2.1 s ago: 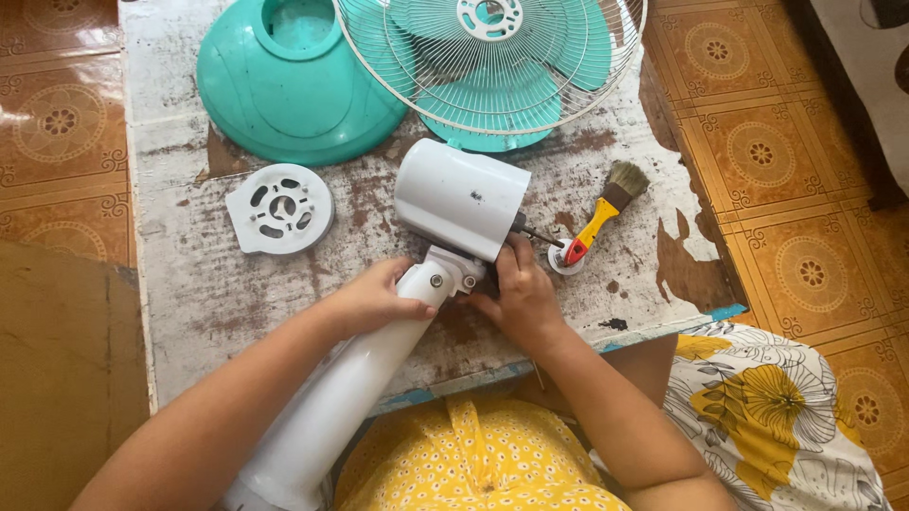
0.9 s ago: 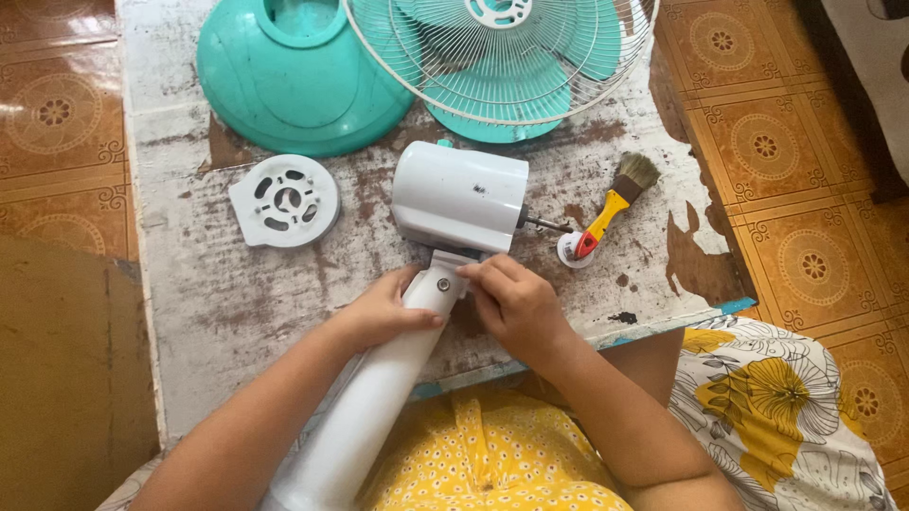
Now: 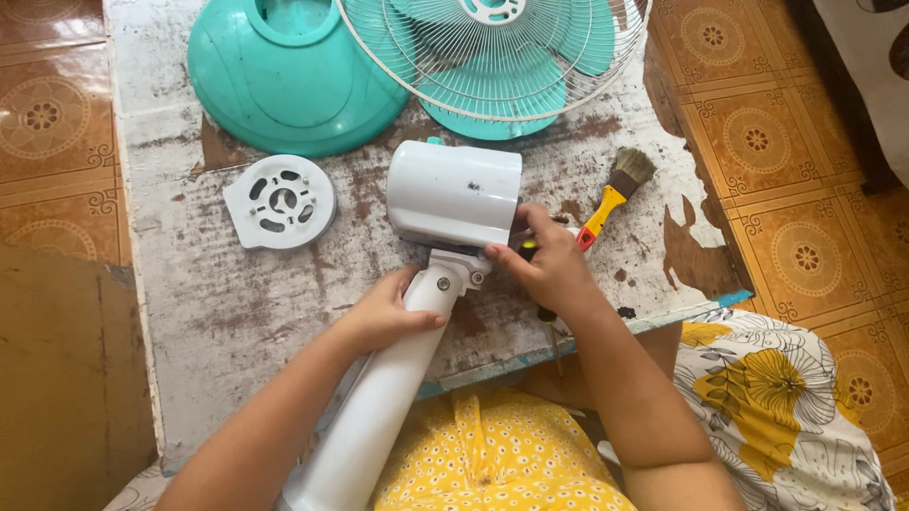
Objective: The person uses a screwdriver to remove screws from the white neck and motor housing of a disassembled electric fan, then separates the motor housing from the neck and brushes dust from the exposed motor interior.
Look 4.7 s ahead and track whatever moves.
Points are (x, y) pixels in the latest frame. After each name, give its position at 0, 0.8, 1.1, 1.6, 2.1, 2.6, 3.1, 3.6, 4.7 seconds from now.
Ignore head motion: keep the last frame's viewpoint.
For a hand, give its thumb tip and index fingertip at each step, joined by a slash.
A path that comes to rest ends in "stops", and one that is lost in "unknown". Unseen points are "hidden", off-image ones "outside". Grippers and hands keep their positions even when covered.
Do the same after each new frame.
white fan neck with motor housing: (429, 298) (418, 287) (417, 289) (422, 293) (429, 301) (427, 301) (429, 298) (425, 269) (422, 272)
left hand: (440, 321)/(434, 279) (417, 308)/(425, 274) (420, 314)/(423, 278) (426, 317)/(423, 279) (438, 323)/(429, 275) (440, 319)/(432, 282) (441, 319)/(430, 279) (439, 285)/(431, 249) (439, 288)/(431, 255)
right hand: (489, 248)/(505, 216) (490, 179)/(490, 180) (502, 203)/(499, 200) (473, 282)/(485, 259) (461, 296)/(487, 251) (456, 293)/(482, 250) (472, 301)/(471, 274) (458, 269)/(457, 237) (452, 267)/(448, 254)

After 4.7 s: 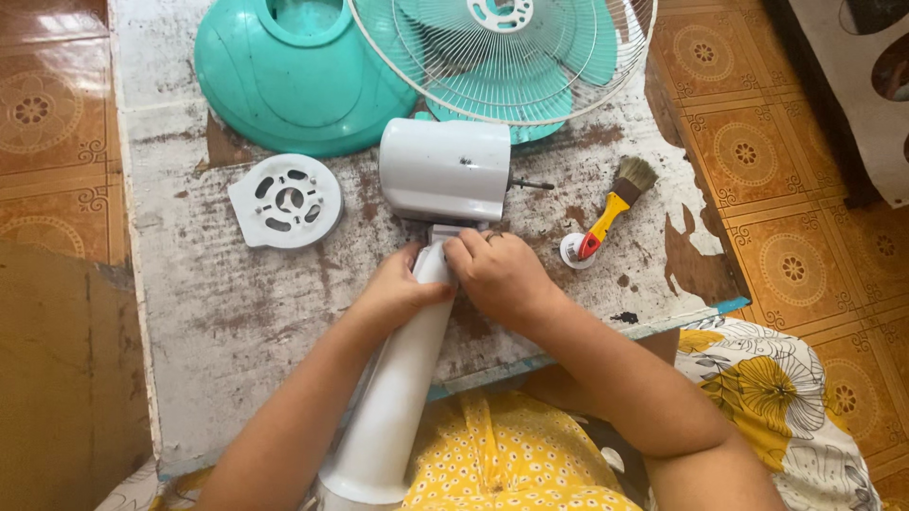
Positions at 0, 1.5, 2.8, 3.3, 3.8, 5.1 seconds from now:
right hand: (464, 268)/(460, 255) (465, 271)/(453, 254) (460, 264)/(462, 248) (461, 268)/(452, 256) (457, 268)/(448, 250) (452, 270)/(441, 247)

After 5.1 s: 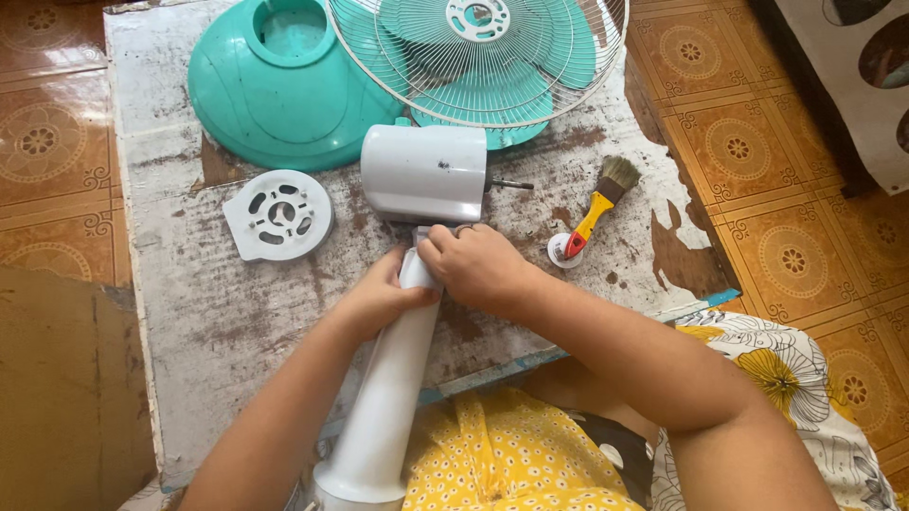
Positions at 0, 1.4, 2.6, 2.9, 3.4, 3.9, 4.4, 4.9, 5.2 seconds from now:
white fan neck with motor housing: (418, 275) (414, 277) (418, 278) (423, 278) (422, 275) (421, 276) (410, 270) (402, 246) (386, 266)
black and yellow screwdriver: hidden hidden hidden (520, 303) (549, 268) (589, 253) (547, 261) (568, 299) (558, 318)
left hand: (432, 293)/(426, 260) (433, 295)/(420, 256) (435, 295)/(428, 261) (433, 297)/(427, 256) (432, 296)/(423, 258) (431, 299)/(417, 256) (422, 304)/(392, 253) (395, 293)/(377, 244) (385, 281)/(385, 242)
right hand: (439, 270)/(426, 247) (439, 264)/(439, 250) (445, 270)/(441, 259) (468, 233)/(476, 231) (560, 257)/(576, 237) (575, 207)/(603, 160) (512, 243)/(504, 204) (560, 249)/(550, 210) (548, 274)/(541, 242)

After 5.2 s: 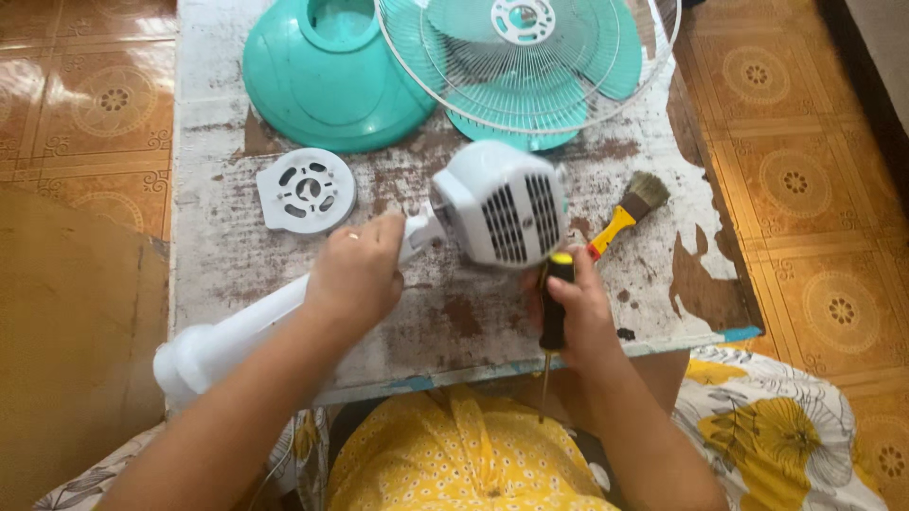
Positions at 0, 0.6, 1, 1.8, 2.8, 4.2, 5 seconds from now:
black and yellow screwdriver: (552, 324) (553, 214) (438, 153) (449, 153) (422, 162) (390, 184) (414, 184)
left hand: (387, 263)/(392, 225) (407, 262)/(408, 240) (416, 268)/(404, 242) (389, 262)/(408, 257) (405, 263)/(415, 252) stops
right hand: (546, 278)/(545, 245) (609, 177)/(637, 126) (444, 116)/(469, 71) (464, 120)/(483, 64) (427, 142)/(428, 83) (393, 174)/(362, 138) (387, 192)/(417, 144)

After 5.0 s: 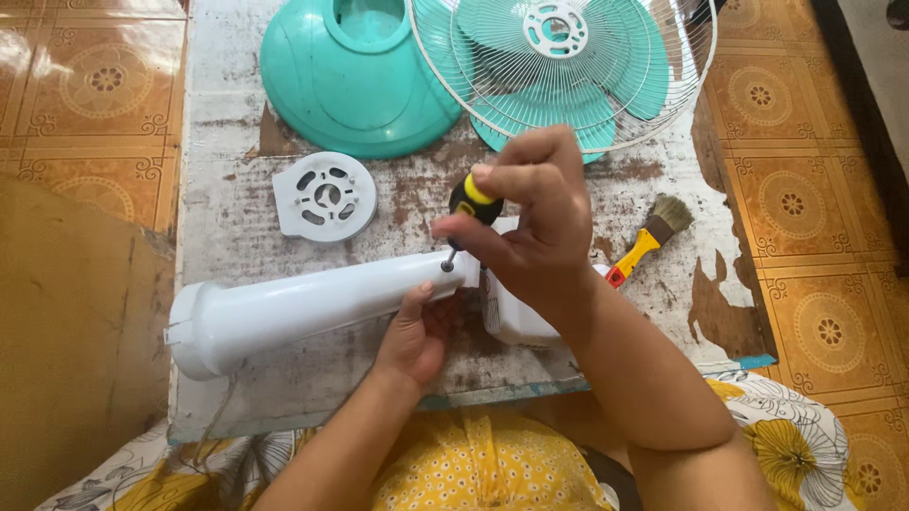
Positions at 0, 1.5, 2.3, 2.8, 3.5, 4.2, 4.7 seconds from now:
black and yellow screwdriver: (467, 217) (445, 222) (476, 231) (462, 217) (476, 203) (498, 225) (500, 238)
left hand: (428, 287)/(439, 270) (435, 281)/(437, 267) (438, 286)/(445, 268) (437, 285)/(442, 268) (442, 290)/(458, 272) (448, 299)/(460, 274) (448, 300)/(456, 274)
right hand: (442, 226)/(479, 179) (462, 216)/(446, 186) (447, 233)/(474, 185) (452, 238)/(478, 185) (485, 217)/(511, 160) (521, 242)/(537, 185) (506, 264)/(538, 220)

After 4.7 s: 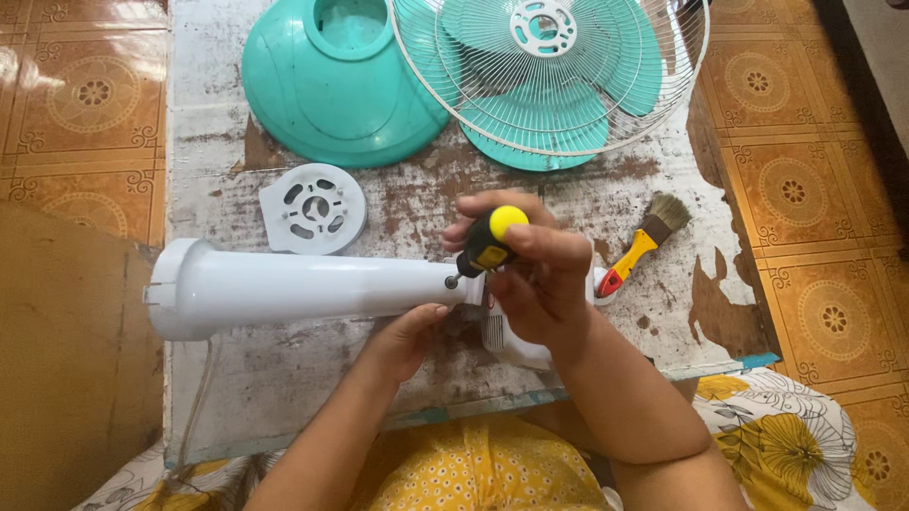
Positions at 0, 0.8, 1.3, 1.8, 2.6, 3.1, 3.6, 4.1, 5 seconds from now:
white fan neck with motor housing: (409, 282) (406, 279) (406, 279) (405, 275) (416, 295) (418, 303) (419, 314) (432, 319) (426, 333)
black and yellow screwdriver: hidden (730, 371) (741, 328) (724, 324) (814, 369) stops
yellow and red paintbrush: (642, 243) (642, 243) (642, 243) (642, 243) (642, 243) (642, 243) (642, 243) (639, 246) (689, 307)
left hand: (441, 308)/(449, 281) (443, 352)/(450, 327) (451, 363)/(448, 337) (465, 284)/(454, 238) (512, 302)/(474, 241) (507, 335)/(474, 227) (520, 346)/(489, 227) (521, 343)/(513, 232) (505, 347)/(514, 261)
right hand: (490, 276)/(518, 233) (729, 351)/(780, 315) (666, 311)/(686, 276) (619, 329)/(609, 317) (564, 340)/(604, 243) (536, 347)/(628, 237) (540, 333)/(639, 253) (618, 287)/(614, 247) (736, 306)/(722, 310)

